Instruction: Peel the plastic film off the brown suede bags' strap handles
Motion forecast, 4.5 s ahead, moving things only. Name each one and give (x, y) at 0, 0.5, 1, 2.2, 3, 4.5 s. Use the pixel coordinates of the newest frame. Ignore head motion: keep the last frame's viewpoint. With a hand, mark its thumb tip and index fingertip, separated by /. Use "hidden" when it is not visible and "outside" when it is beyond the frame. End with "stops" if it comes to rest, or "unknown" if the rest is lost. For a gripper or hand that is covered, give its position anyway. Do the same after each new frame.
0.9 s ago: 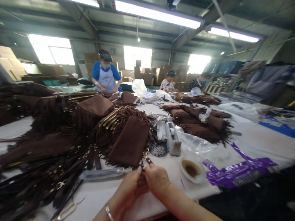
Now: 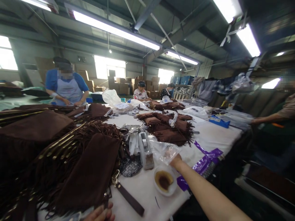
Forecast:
short clear plastic sleeve: hidden (173, 157) (129, 188) outside outside outside
right hand: (165, 155)/(165, 157) (176, 159)/(175, 160) (129, 211)/(129, 213) (105, 214)/(106, 218) (105, 210)/(115, 213) outside

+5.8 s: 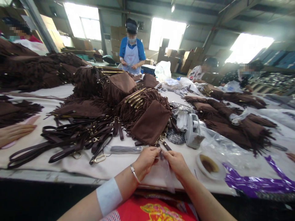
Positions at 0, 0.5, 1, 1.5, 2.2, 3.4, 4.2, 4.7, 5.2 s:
brown suede fringed pouch: (151, 123) (151, 123) (151, 122) (145, 126) (144, 127) (145, 128) (146, 130) (146, 131) (146, 132)
short clear plastic sleeve: (167, 170) (164, 159) (153, 153) (133, 172) (128, 171) (138, 162) (130, 149) (131, 152) (128, 163)
left hand: (163, 148)/(162, 152) (143, 144)/(145, 146) (140, 144)/(140, 144) (129, 144)/(132, 147) (133, 149)/(135, 156) (131, 145)/(134, 152) (130, 149)/(132, 150) (132, 154)/(133, 154) (129, 150)/(131, 156)
right hand: (163, 150)/(164, 159) (159, 142)/(163, 149) (149, 141)/(154, 147) (133, 145)/(138, 150) (133, 147)/(135, 154) (134, 153)/(136, 158) (136, 144)/(133, 144) (135, 147)/(135, 150) (138, 152)/(136, 150)

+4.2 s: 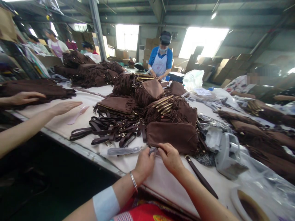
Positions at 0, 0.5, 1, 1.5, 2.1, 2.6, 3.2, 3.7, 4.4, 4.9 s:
brown suede fringed pouch: (172, 137) (172, 138) (173, 139) (173, 141) (174, 141) (174, 141) (174, 142) (176, 143) (174, 139) (173, 139)
short clear plastic sleeve: (153, 152) (154, 155) (150, 165) (151, 172) (155, 167) (157, 164) (156, 167) (148, 184) (157, 159) (158, 156)
left hand: (153, 152)/(155, 153) (154, 157)/(155, 158) (152, 152)/(154, 159) (155, 155)/(153, 166) (159, 157)/(156, 164) (159, 164)/(159, 169) (156, 168)/(155, 170) (160, 163)/(157, 170) (161, 153)/(158, 159) unknown
right hand: (160, 149)/(156, 147) (158, 151)/(158, 155) (162, 158)/(159, 155) (161, 160)/(159, 162) (164, 162)/(159, 157) (163, 163)/(158, 164) (160, 165)/(161, 169) (161, 164)/(162, 168) (253, 159)/(252, 155) (242, 155)/(244, 161)

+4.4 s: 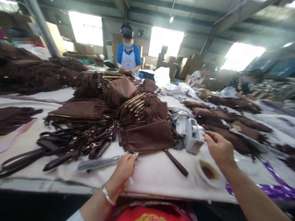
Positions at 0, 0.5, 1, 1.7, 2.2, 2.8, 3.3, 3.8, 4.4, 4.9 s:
brown suede fringed pouch: (148, 136) (147, 136) (145, 136) (153, 139) (153, 139) (153, 140) (155, 141) (156, 142) (155, 143) (154, 143)
short clear plastic sleeve: (134, 161) (135, 158) (136, 155) (137, 168) (138, 169) (136, 182) (148, 189) (157, 190) (144, 180) (144, 180)
right hand: (205, 136)/(205, 134) (199, 135)/(201, 139) (200, 148)/(201, 150) (137, 165)/(143, 173) (136, 166)/(144, 173) (141, 170)/(138, 173) (143, 172)/(144, 177) (146, 174)/(146, 179) (143, 178)/(146, 183) (147, 179)/(147, 184)

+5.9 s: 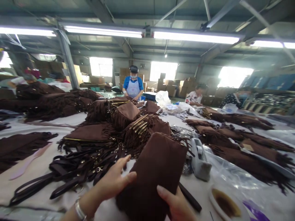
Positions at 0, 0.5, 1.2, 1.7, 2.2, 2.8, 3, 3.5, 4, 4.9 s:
brown suede fringed pouch: (156, 175) (153, 137) (150, 107) stops
brown wrist strap with gold clasp: (190, 198) (190, 198) (173, 176) (169, 185) (164, 181) (163, 192) (163, 192) (163, 184) (161, 192) (164, 194)
long clear plastic sleeve: hidden hidden hidden hidden hidden hidden hidden (185, 141) (185, 160) (167, 201)

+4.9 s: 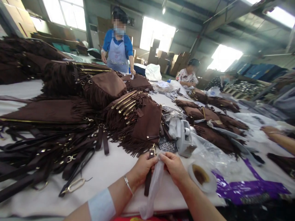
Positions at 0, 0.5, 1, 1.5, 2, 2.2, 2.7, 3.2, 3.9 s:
brown wrist strap with gold clasp: (149, 176) (148, 177) (158, 170) (156, 152) (157, 155) (157, 156) (163, 171) (169, 182) (169, 184)
long clear plastic sleeve: (153, 187) (160, 186) (173, 191) (174, 201) (175, 200) (184, 204) (169, 185) (173, 192) (171, 188)
left hand: (160, 158)/(156, 161) (160, 157)/(155, 159) (159, 168)/(163, 169) (162, 152)/(158, 157) (164, 160)/(162, 162) (163, 161)/(163, 163) (159, 149)/(159, 149) (156, 148)/(158, 152) (157, 149)/(155, 151)
right hand: (161, 154)/(160, 159) (161, 154)/(160, 159) (168, 160)/(171, 166) (164, 169)/(164, 173) (164, 168)/(162, 169) (163, 169)/(162, 171) (166, 176)/(170, 186) (160, 157)/(160, 165) (162, 154)/(161, 164)

